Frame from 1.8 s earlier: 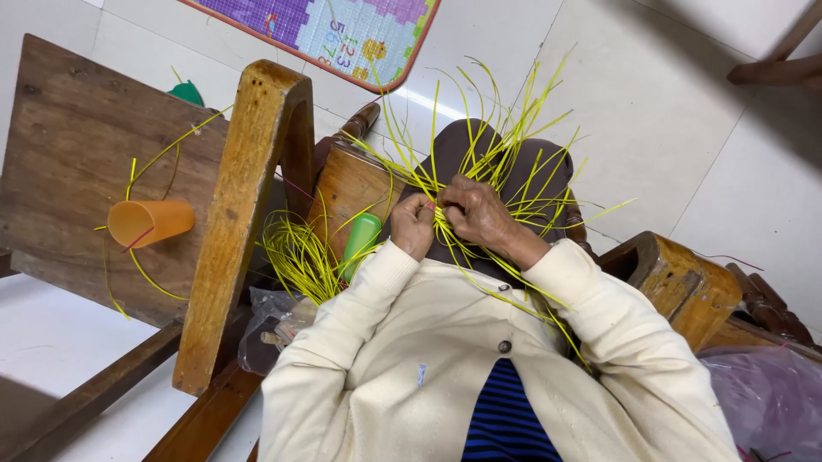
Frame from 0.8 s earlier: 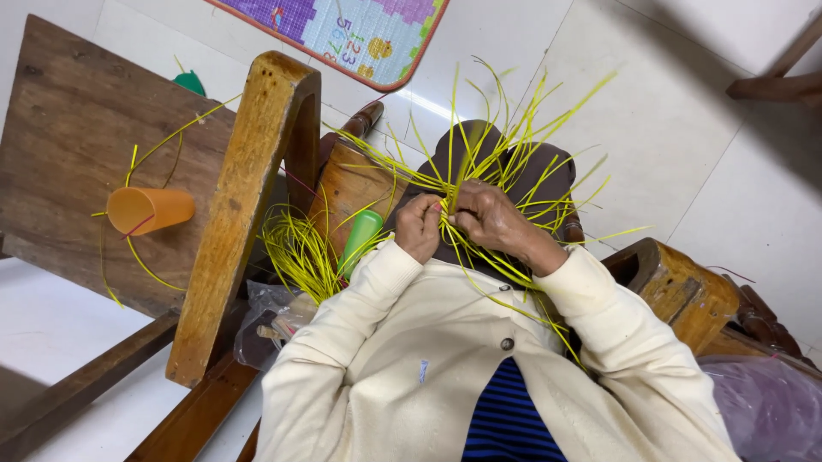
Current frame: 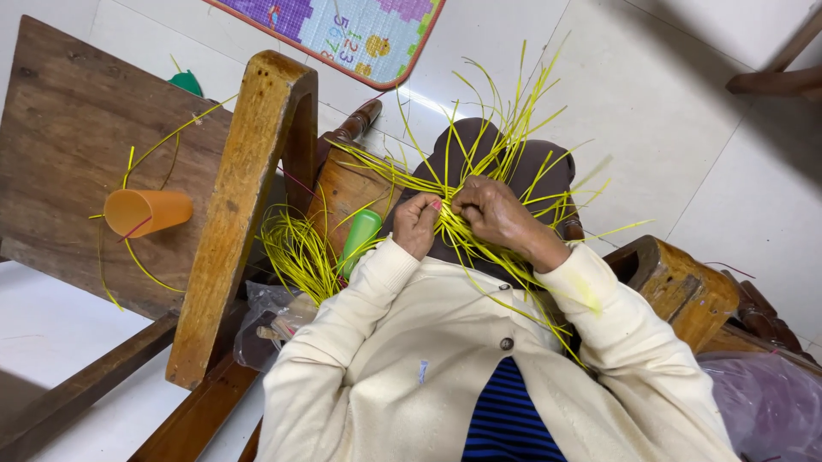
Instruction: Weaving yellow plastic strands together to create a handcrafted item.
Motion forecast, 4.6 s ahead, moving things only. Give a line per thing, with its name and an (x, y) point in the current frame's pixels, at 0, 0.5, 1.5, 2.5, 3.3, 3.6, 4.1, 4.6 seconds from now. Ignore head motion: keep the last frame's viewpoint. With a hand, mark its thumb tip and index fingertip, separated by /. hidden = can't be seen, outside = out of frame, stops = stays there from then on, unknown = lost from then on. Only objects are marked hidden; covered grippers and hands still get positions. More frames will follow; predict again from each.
left hand: (436, 204)/(443, 209) (442, 204)/(447, 201) (433, 201)/(441, 210) (407, 169)/(407, 176) (324, 212)/(329, 213) (304, 234)/(309, 235) (330, 229)/(333, 231) (356, 220)/(364, 220)
right hand: (461, 209)/(457, 214) (458, 202)/(455, 210) (452, 220)/(461, 218) (456, 236)/(455, 237) (439, 230)/(467, 213) (450, 210)/(472, 195) (452, 207)/(468, 196) (428, 219)/(439, 207)

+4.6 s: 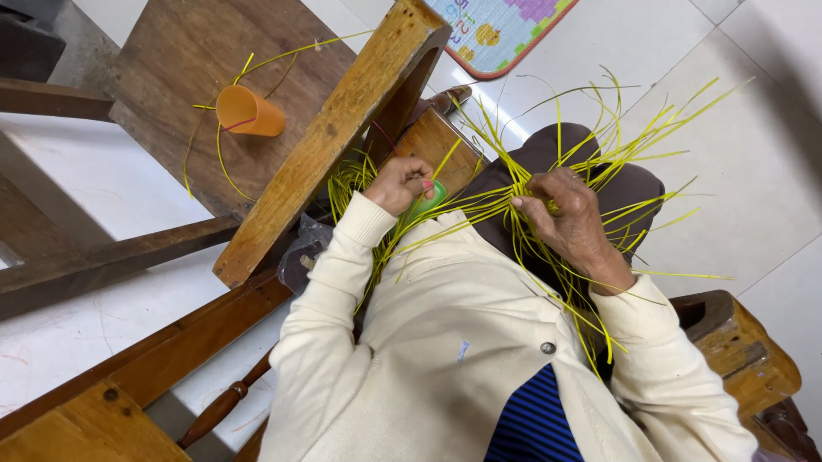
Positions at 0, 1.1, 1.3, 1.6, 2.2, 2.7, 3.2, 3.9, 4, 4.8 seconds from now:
long yellow plastic strand: hidden hidden hidden (402, 145) (443, 248) (466, 187) (513, 162) (494, 131) (492, 134) (562, 221)
left hand: (431, 183)/(438, 186) (415, 176)/(416, 175) (429, 168)/(424, 172) (415, 176)/(411, 176) (501, 178)/(509, 176) (481, 137)/(494, 135) (501, 110)/(514, 107) (454, 80)/(459, 77) (458, 84)/(465, 81) (497, 182)/(500, 180)
right hand: (513, 197)/(527, 189) (511, 202)/(520, 195) (514, 198)/(521, 194) (513, 202)/(520, 196) (539, 187)/(533, 199) (599, 155)/(589, 162) (524, 188)/(513, 203) (536, 187)/(539, 210) (534, 189)/(538, 211) (629, 174)/(625, 128)

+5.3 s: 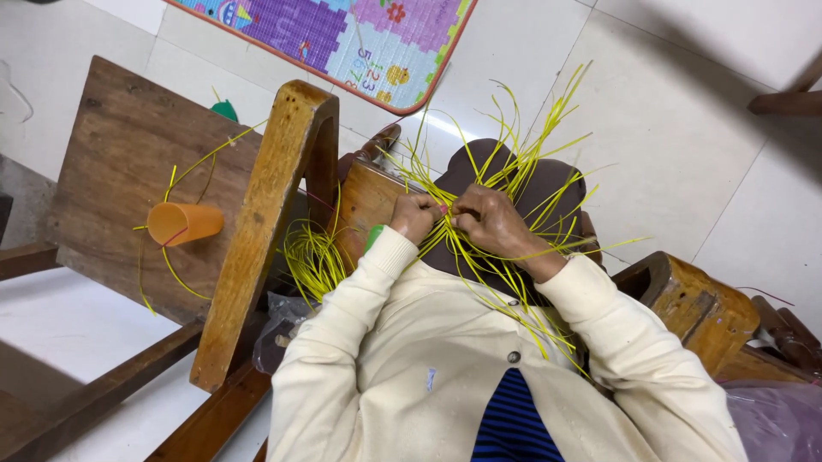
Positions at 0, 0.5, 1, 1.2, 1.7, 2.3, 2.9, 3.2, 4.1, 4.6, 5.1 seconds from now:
right hand: (453, 218)/(450, 212) (467, 213)/(466, 225) (461, 204)/(463, 205) (465, 210)/(462, 210) (468, 206)/(469, 210) (454, 252)/(450, 251) (481, 203)/(477, 208) (473, 239)/(478, 246) (456, 211)/(454, 205) (468, 218)/(461, 213) (486, 237)/(483, 239)

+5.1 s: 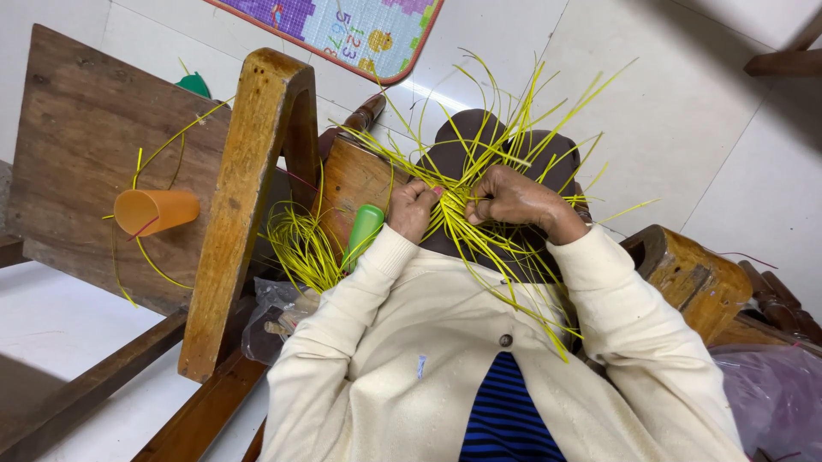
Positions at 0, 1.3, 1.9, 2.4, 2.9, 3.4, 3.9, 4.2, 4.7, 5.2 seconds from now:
yellow woven strand piece: (456, 201) (451, 192) (456, 193) (445, 188) (449, 189) (456, 191) (455, 193) (452, 192) (445, 196) (446, 201)
left hand: (435, 193)/(435, 204) (434, 198)/(432, 186) (430, 182)/(429, 191) (425, 153)/(415, 154) (435, 181)/(437, 180) (432, 183)/(434, 183) (433, 184)/(428, 184) (436, 184)/(433, 179) (437, 178)/(432, 181) (430, 202)/(436, 200)
right hand: (476, 217)/(472, 219) (456, 178)/(466, 186) (550, 87)/(533, 69) (450, 187)/(453, 187) (460, 177)/(454, 173) (505, 111)/(511, 122) (552, 101)/(567, 86) (450, 173)/(442, 164) (454, 200)/(441, 205) (434, 186)/(427, 184)

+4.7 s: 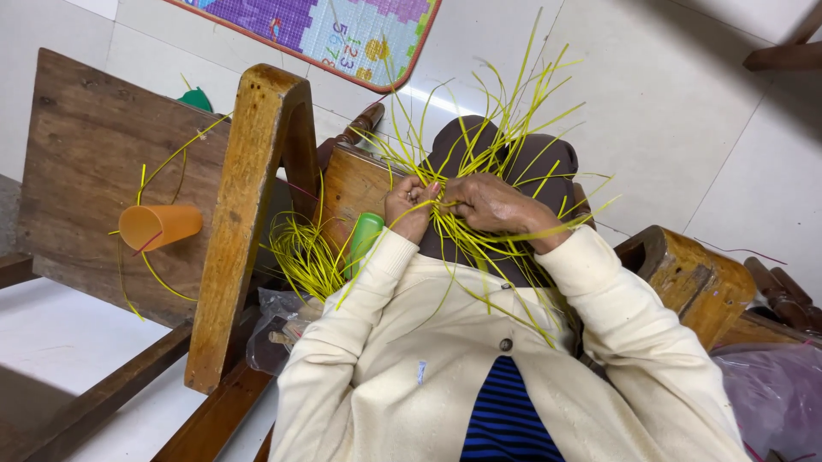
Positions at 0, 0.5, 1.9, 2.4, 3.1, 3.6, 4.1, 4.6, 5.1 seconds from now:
yellow woven strand piece: (444, 201) (445, 207) (450, 200) (451, 196) (448, 198) (455, 199) (462, 200) (449, 194) (455, 194)
short yellow plastic strand: hidden hidden hidden (238, 227) (170, 159) stops
left hand: (436, 184)/(431, 187) (430, 207)/(436, 206) (432, 210)/(440, 217) (151, 204)/(156, 186) (21, 184)/(26, 170) (440, 201)/(442, 198) (421, 232)/(430, 239) (412, 142)/(411, 139) (423, 188)/(426, 180)
right hand: (452, 205)/(440, 211) (432, 192)/(425, 190) (456, 200)/(459, 214) (468, 173)/(474, 182) (463, 184)/(460, 189) (450, 191)/(445, 195) (516, 119)/(512, 124) (418, 206)/(433, 148) (473, 139)/(468, 144)

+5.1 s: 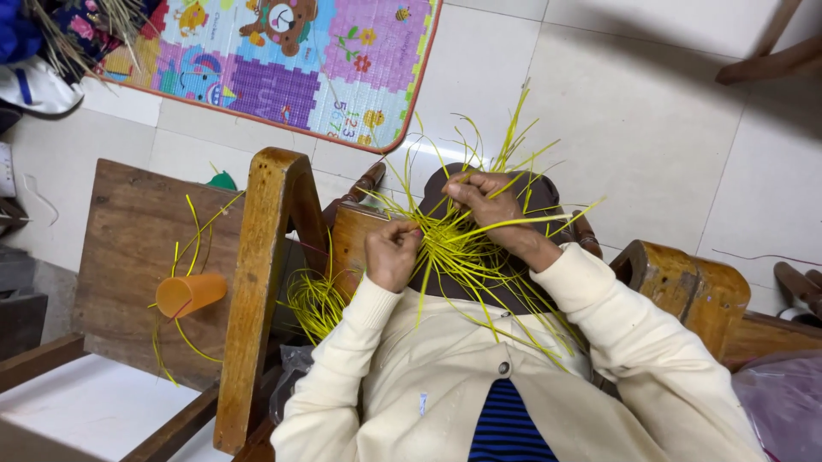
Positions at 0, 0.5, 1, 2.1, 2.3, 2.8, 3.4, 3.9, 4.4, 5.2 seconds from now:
yellow woven strand piece: (444, 234) (445, 232) (441, 240) (436, 241) (439, 241) (437, 245) (441, 245) (447, 244) (445, 247) (453, 249)
left hand: (417, 232)/(419, 225) (370, 204)/(376, 200) (376, 193)/(382, 196) (428, 237)/(424, 233) (430, 237)/(431, 234) (428, 240)/(432, 242) (424, 239)/(434, 235) (436, 239)/(436, 237) (432, 239)/(436, 236) (435, 243)/(442, 239)
right hand: (448, 183)/(446, 188) (453, 183)/(448, 185) (441, 212)/(445, 214) (440, 244)/(425, 244) (437, 237)/(424, 233) (423, 240)/(427, 241) (438, 245)/(434, 246) (436, 232)/(433, 235) (432, 241)/(448, 239) (442, 222)/(445, 220)

